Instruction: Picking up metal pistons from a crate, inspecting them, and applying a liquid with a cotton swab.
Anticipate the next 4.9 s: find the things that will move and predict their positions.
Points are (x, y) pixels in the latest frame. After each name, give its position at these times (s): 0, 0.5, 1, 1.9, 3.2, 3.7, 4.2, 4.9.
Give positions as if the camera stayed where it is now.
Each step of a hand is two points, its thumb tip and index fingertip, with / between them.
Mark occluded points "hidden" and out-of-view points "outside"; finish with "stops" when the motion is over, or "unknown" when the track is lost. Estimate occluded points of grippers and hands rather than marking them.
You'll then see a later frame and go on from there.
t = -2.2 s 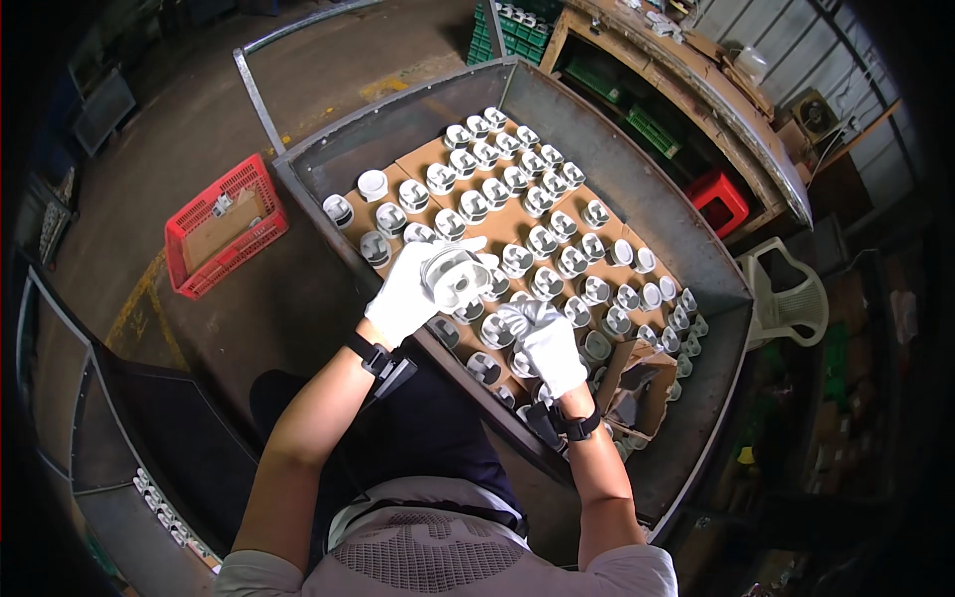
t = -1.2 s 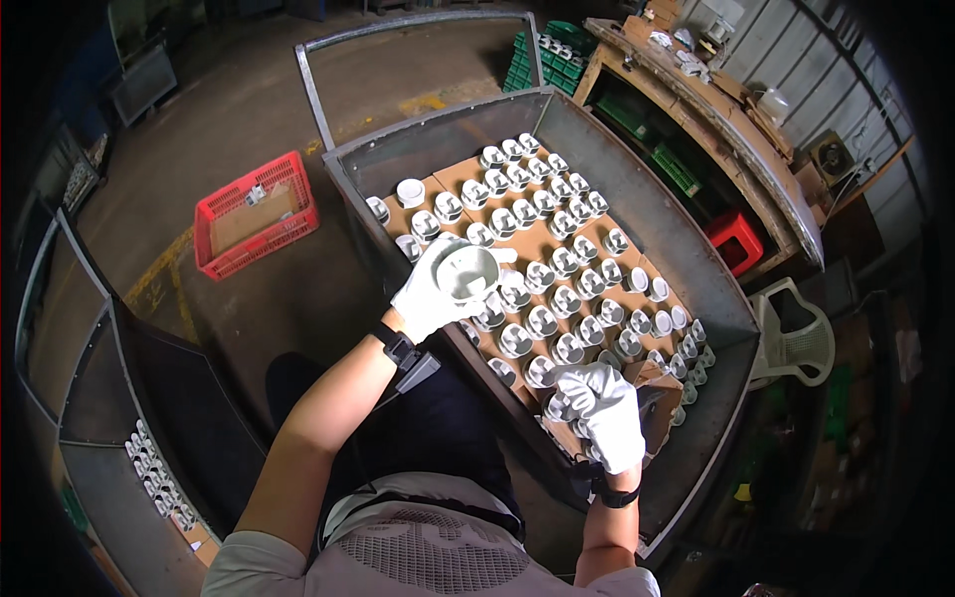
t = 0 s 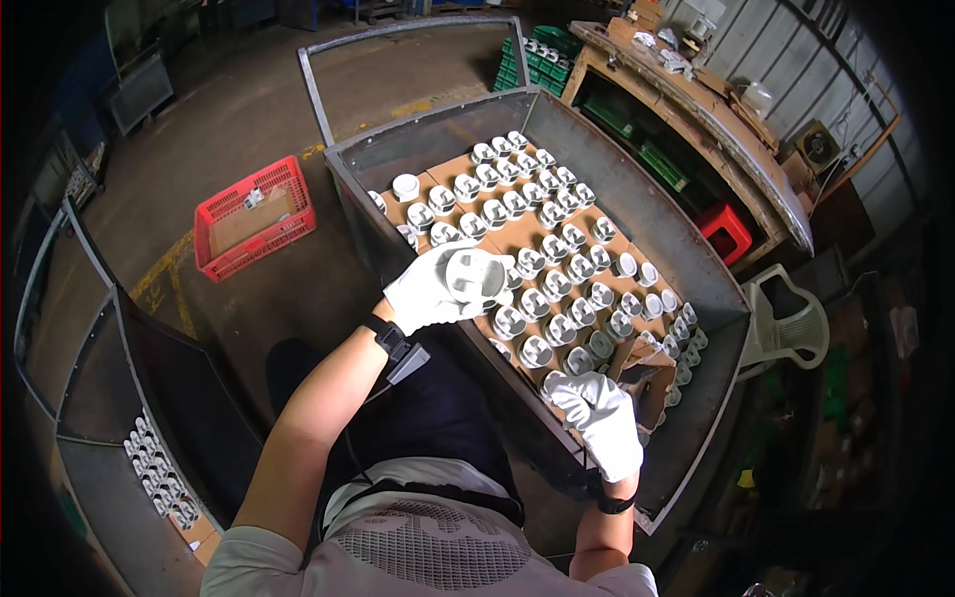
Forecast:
silver metal piston: (473, 276) (456, 274) (447, 241) (625, 91) (847, 415) (815, 484) (806, 509) (819, 555)
left hand: (462, 242)/(487, 254) (447, 255)/(470, 259) (446, 221)/(481, 238) (605, 128)/(617, 112) (838, 401)/(829, 441) (799, 454)/(785, 483) (790, 474)/(777, 498) (809, 544)/(796, 540)
right hand: (560, 395)/(560, 387) (543, 403)/(543, 395) (536, 376)/(536, 368) (812, 198)/(807, 212) unknown

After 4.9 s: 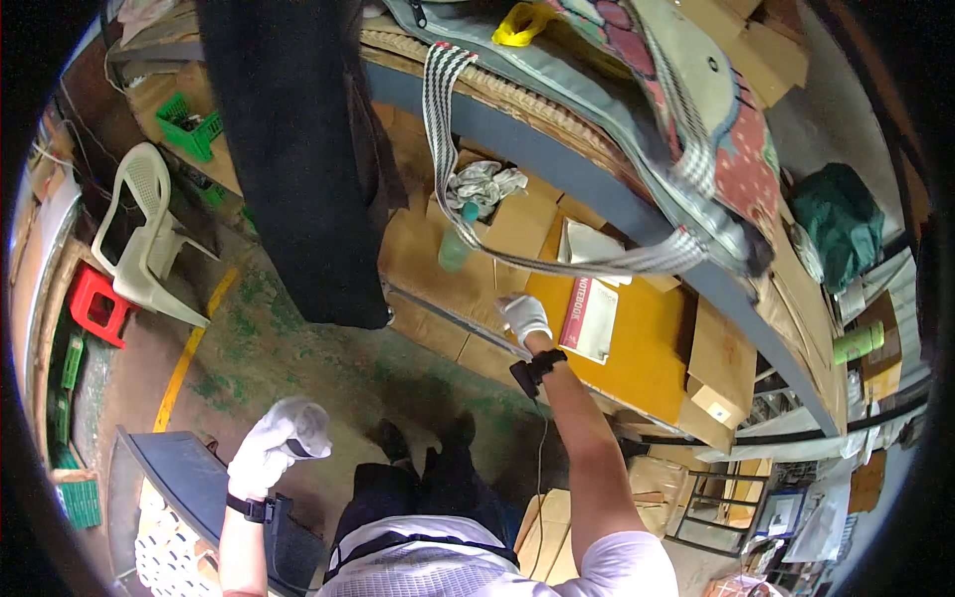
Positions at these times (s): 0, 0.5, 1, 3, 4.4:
silver metal piston: (306, 440) (403, 354) (481, 289) stops
cotton swab: (495, 275) (470, 272) (533, 244) (442, 317) (394, 348)
clear plastic bottle with teal cap: (457, 240) (457, 240) (457, 240) (383, 316) (255, 366)
left hand: (291, 432)/(299, 402) (413, 352)/(413, 334) (506, 287)/(498, 284) (399, 326)/(388, 311) (327, 356)/(316, 351)
right hand: (496, 301)/(500, 308) (495, 281)/(500, 284) (553, 267)/(546, 272) (462, 316)/(453, 331) (411, 345)/(401, 340)

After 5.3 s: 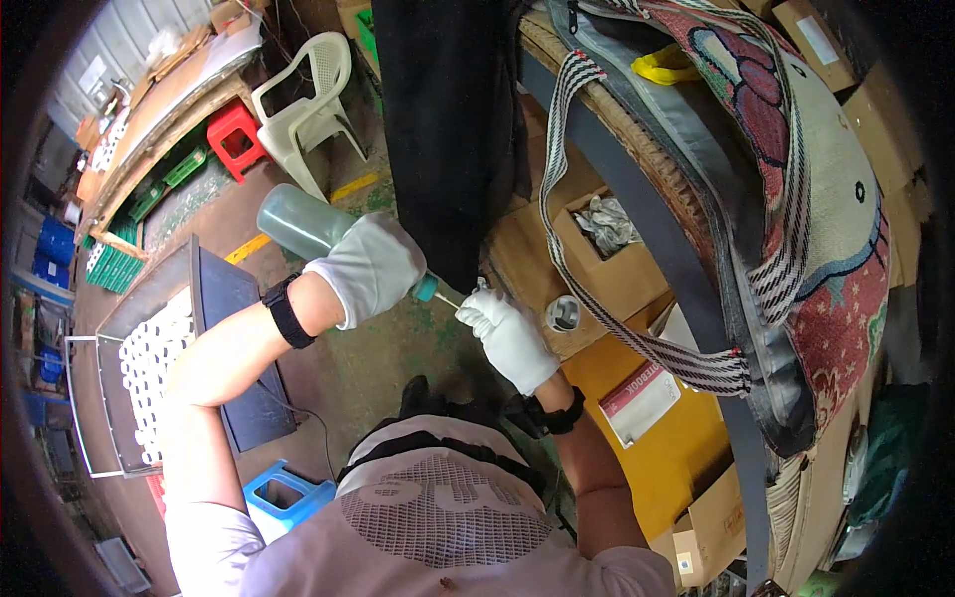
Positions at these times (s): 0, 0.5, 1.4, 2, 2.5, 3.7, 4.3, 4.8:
silver metal piston: (564, 313) (564, 313) (564, 313) (564, 313) (564, 313) (564, 313) (564, 313) (536, 301)
cotton swab: (449, 301) (447, 303) (447, 311) (451, 312) (488, 310) (596, 381) (592, 368) (589, 357)
clear plastic bottle with teal cap: (331, 237) (331, 237) (326, 241) (334, 245) (394, 271) (544, 237) (544, 248) (544, 248)
left hand: (397, 270)/(393, 265) (395, 274)/(392, 268) (391, 281)/(389, 276) (401, 281)/(399, 275) (449, 304)/(450, 286) (554, 250)/(543, 217) (559, 314)/(555, 312) (530, 311)/(537, 302)
right hand: (465, 317)/(463, 307) (466, 317)/(464, 309) (466, 323)/(462, 316) (469, 326)/(467, 317) (501, 322)/(502, 320) (605, 397)/(598, 395) (620, 410)/(613, 407) (601, 371)/(593, 371)

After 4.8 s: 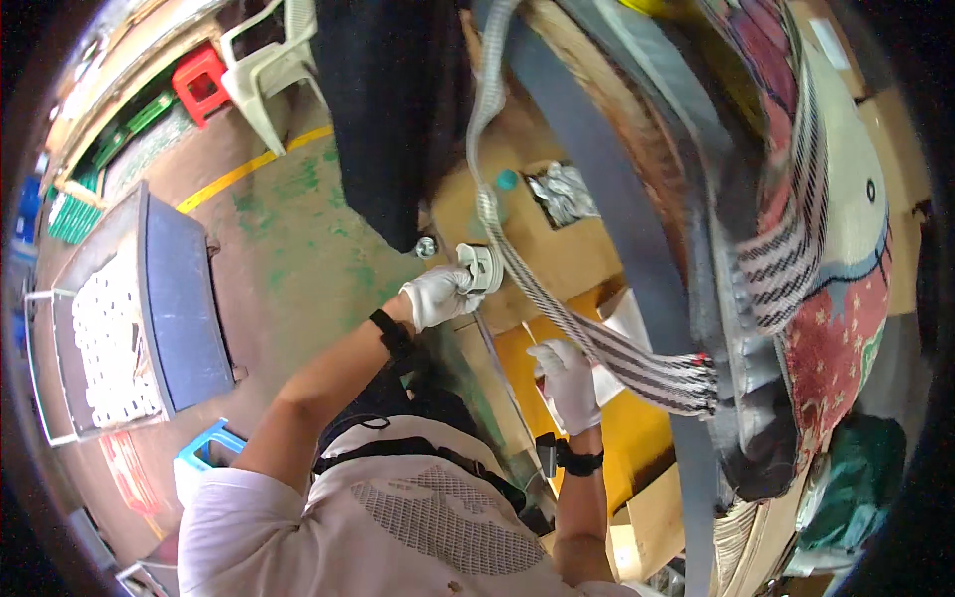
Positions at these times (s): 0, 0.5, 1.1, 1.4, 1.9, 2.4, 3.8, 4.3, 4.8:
silver metal piston: (479, 269) (193, 311) (97, 372) (85, 375) (85, 356) (98, 346) stops
cotton swab: (531, 336) (287, 326) (125, 379) hidden hidden hidden hidden hidden hidden
left hand: (472, 278)/(481, 269) (192, 322)/(210, 273) (110, 373)/(103, 349) (91, 372)/(92, 352) (95, 357)/(95, 340) (107, 345)/(104, 331) stops
right hand: (543, 352)/(534, 352) (314, 347)/(301, 345) (133, 381)/(132, 378) (122, 371)/(126, 367) (126, 353)/(130, 358) (130, 352)/(136, 351) (134, 355)/(140, 358) stops

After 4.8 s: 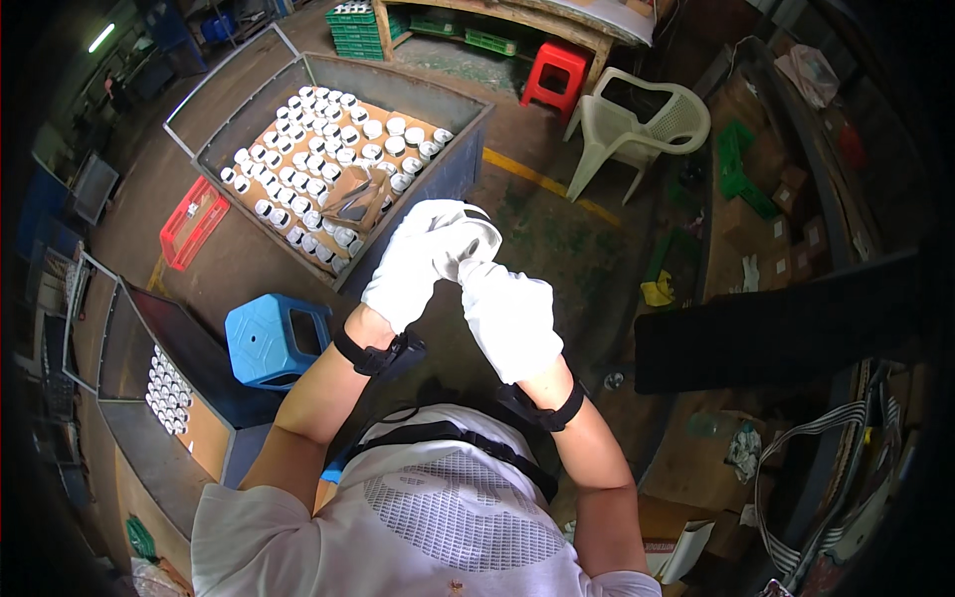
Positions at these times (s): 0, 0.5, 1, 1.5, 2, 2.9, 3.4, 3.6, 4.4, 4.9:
right hand: (481, 288)/(481, 289) (475, 282)/(477, 289) (471, 286)/(472, 286) (478, 286)/(479, 285) (475, 289)/(475, 282) (473, 293)/(469, 283) (476, 293)/(463, 262) stops

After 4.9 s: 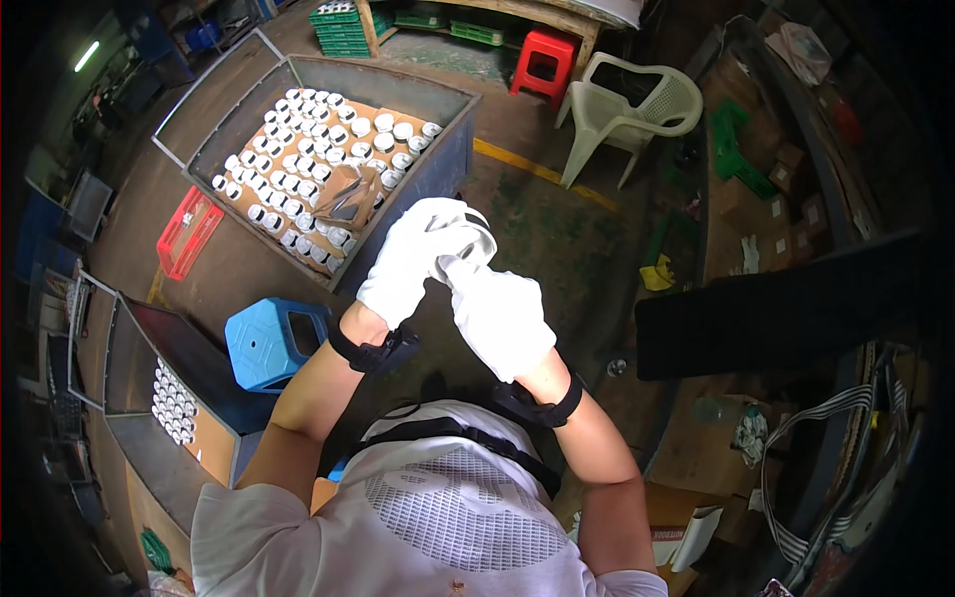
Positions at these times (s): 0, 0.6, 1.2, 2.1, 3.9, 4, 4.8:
silver metal piston: (467, 239) (466, 238) (436, 213) (440, 225) (471, 238) stops
left hand: (457, 231)/(462, 211) (452, 230)/(462, 211) (449, 233)/(449, 195) (424, 207)/(432, 192) (480, 235)/(465, 208) stops
right hand: (466, 291)/(448, 261) (464, 290)/(446, 260) (494, 303)/(503, 265) (488, 304)/(495, 304) (476, 276)/(479, 286) stops

